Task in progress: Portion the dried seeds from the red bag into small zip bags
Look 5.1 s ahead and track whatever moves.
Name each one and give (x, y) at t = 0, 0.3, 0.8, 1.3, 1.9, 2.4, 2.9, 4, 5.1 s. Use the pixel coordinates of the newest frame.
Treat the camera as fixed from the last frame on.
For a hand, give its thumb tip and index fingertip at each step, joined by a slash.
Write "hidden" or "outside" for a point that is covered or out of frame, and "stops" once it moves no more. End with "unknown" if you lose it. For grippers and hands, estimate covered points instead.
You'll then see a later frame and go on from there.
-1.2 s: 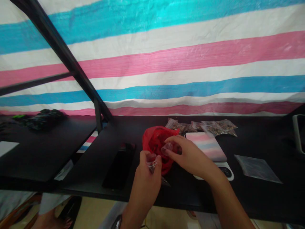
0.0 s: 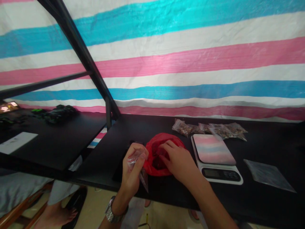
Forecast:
red plastic bag: (162, 153) (159, 154) (164, 152) (165, 157) (167, 153) (170, 154) (170, 154) (167, 154) (168, 141)
small clear measuring cup: (162, 153) (168, 153) (164, 151) (164, 158) (165, 159) (167, 157) (171, 159) (169, 151) (169, 154)
small zip bag of seeds: (138, 167) (132, 168) (142, 176) (142, 175) (144, 173) (151, 175) hidden (141, 170) (161, 165)
left hand: (145, 150)/(144, 157) (139, 152)/(138, 157) (152, 162)/(151, 168) (151, 162)/(151, 169) (153, 161)/(153, 168) (164, 162)/(159, 170) unknown
right hand: (161, 155)/(158, 150) (171, 154)/(168, 152) (168, 146)/(165, 144) (168, 155)/(163, 152) (170, 152)/(167, 148) (171, 157)/(167, 156) (176, 164)/(171, 162) (172, 152)/(169, 148) (173, 156)/(171, 155)

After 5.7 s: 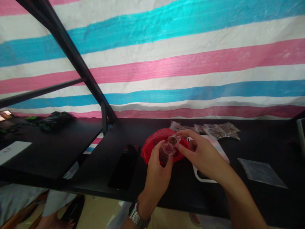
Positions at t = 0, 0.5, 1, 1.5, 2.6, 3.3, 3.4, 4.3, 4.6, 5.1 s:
small clear measuring cup: (173, 141) (169, 141) (173, 149) (175, 154) (172, 146) (171, 146) (170, 146) (169, 148) (166, 148) (167, 147)
small zip bag of seeds: (166, 152) (165, 152) (160, 162) (168, 167) (156, 163) (159, 163) (159, 163) (155, 162) (157, 160) (154, 159)
left hand: (170, 152)/(166, 142) (171, 151)/(165, 139) (162, 155)/(158, 147) (171, 160)/(166, 154) (157, 155)/(154, 149) (161, 155)/(159, 150) (161, 155)/(159, 150) (155, 153)/(153, 148) (157, 152)/(155, 147) (154, 150)/(153, 145)
right hand: (177, 144)/(174, 136) (175, 146)/(168, 135) (176, 152)/(172, 150) (180, 158)/(172, 154) (175, 146)/(174, 144) (174, 146)/(170, 143) (174, 147)/(171, 143) (172, 150)/(169, 146) (168, 150)/(165, 146) (170, 146)/(167, 146)

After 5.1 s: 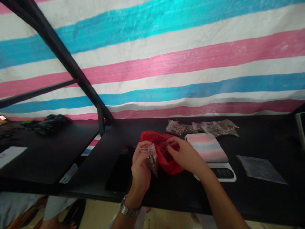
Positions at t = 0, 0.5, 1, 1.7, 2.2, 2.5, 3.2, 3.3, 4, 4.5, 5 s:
small clear measuring cup: (164, 147) (164, 141) (166, 136) (166, 143) (166, 148) (166, 151) stops
small zip bag of seeds: (152, 159) (159, 155) (155, 155) (168, 149) (201, 146) stops
left hand: (150, 151)/(149, 145) (166, 154)/(159, 140) (162, 153)/(154, 140) (171, 146)/(159, 136) (177, 143)/(174, 135) (189, 168)/(201, 161) (130, 161)/(122, 149) (130, 160)/(120, 148) (120, 158)/(121, 153) (115, 159)/(120, 148) (147, 172)/(156, 174)
right hand: (167, 146)/(165, 145) (169, 145)/(163, 138) (169, 142)/(165, 136) (176, 139)/(176, 142) (215, 133)/(214, 131) (225, 125)/(221, 126) (216, 124)/(212, 123) (217, 124)/(213, 123) (220, 124)/(216, 123) (219, 125)/(216, 124) (220, 126)/(217, 126)

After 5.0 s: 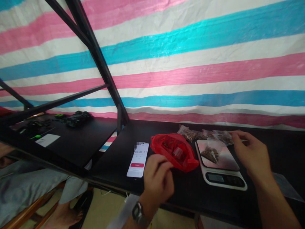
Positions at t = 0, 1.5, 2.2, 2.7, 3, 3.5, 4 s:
small zip bag of seeds: (211, 152) (211, 152) (206, 148) (201, 149) (201, 148) (197, 150) (203, 150)
left hand: (164, 166)/(173, 168) (192, 164)/(205, 173) (206, 152)/(201, 137) (197, 139)/(195, 141) (196, 138)/(196, 141) (194, 139)/(195, 142) (196, 143)/(199, 147)
right hand: (232, 134)/(229, 134) (224, 141)/(222, 144) (216, 141)/(215, 144) (206, 138)/(208, 135) (204, 137)/(206, 129) (198, 139)/(201, 136) (199, 140)/(204, 133)

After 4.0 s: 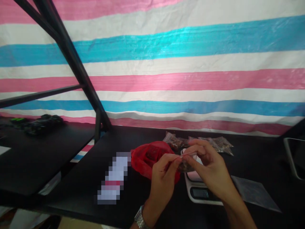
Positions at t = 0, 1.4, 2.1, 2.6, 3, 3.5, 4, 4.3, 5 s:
small zip bag of seeds: (188, 163) (230, 144) (221, 142) (215, 145) (205, 167) (209, 167) (209, 169) (206, 167) (220, 145)
left hand: (180, 157)/(183, 161) (181, 167)/(185, 160) (177, 171)/(184, 167) (143, 168)/(150, 164) (134, 176)/(142, 172) (144, 224)/(155, 223) outside outside outside
right hand: (183, 154)/(188, 145) (229, 142)/(215, 146) (217, 142)/(212, 137) (225, 141)/(220, 138) (211, 156)/(204, 153) (222, 153)/(215, 150) (224, 153)/(218, 150) (218, 157)/(213, 154) (235, 146)/(226, 143)

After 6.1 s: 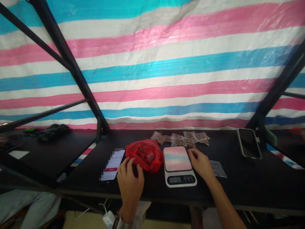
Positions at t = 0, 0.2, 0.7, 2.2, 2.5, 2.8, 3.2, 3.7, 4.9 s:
red plastic bag: (144, 155) (146, 154) (137, 153) (145, 160) (143, 160) (142, 161) (143, 159) (146, 154) (134, 154)
small clear measuring cup: (150, 156) (150, 156) hidden (163, 146) (199, 151) stops
small zip bag of seeds: (179, 140) (179, 140) (179, 140) (179, 140) (179, 140) (179, 140) (179, 140) (176, 139) (162, 149)
left hand: (137, 163)/(135, 158) (137, 152)/(129, 144) (123, 155)/(126, 148) (130, 170)/(135, 153) (131, 165)/(135, 147) (129, 169)/(131, 155) (136, 161)/(139, 154) (137, 149)/(140, 143) (156, 147)/(159, 150)
right hand: (189, 150)/(186, 152) (187, 147)/(185, 148) (153, 156)/(149, 155) (165, 144)/(160, 143) (199, 146)/(198, 149) (202, 145)/(201, 147) (151, 159)/(147, 158) (174, 136)/(173, 136) (161, 143)/(159, 145)

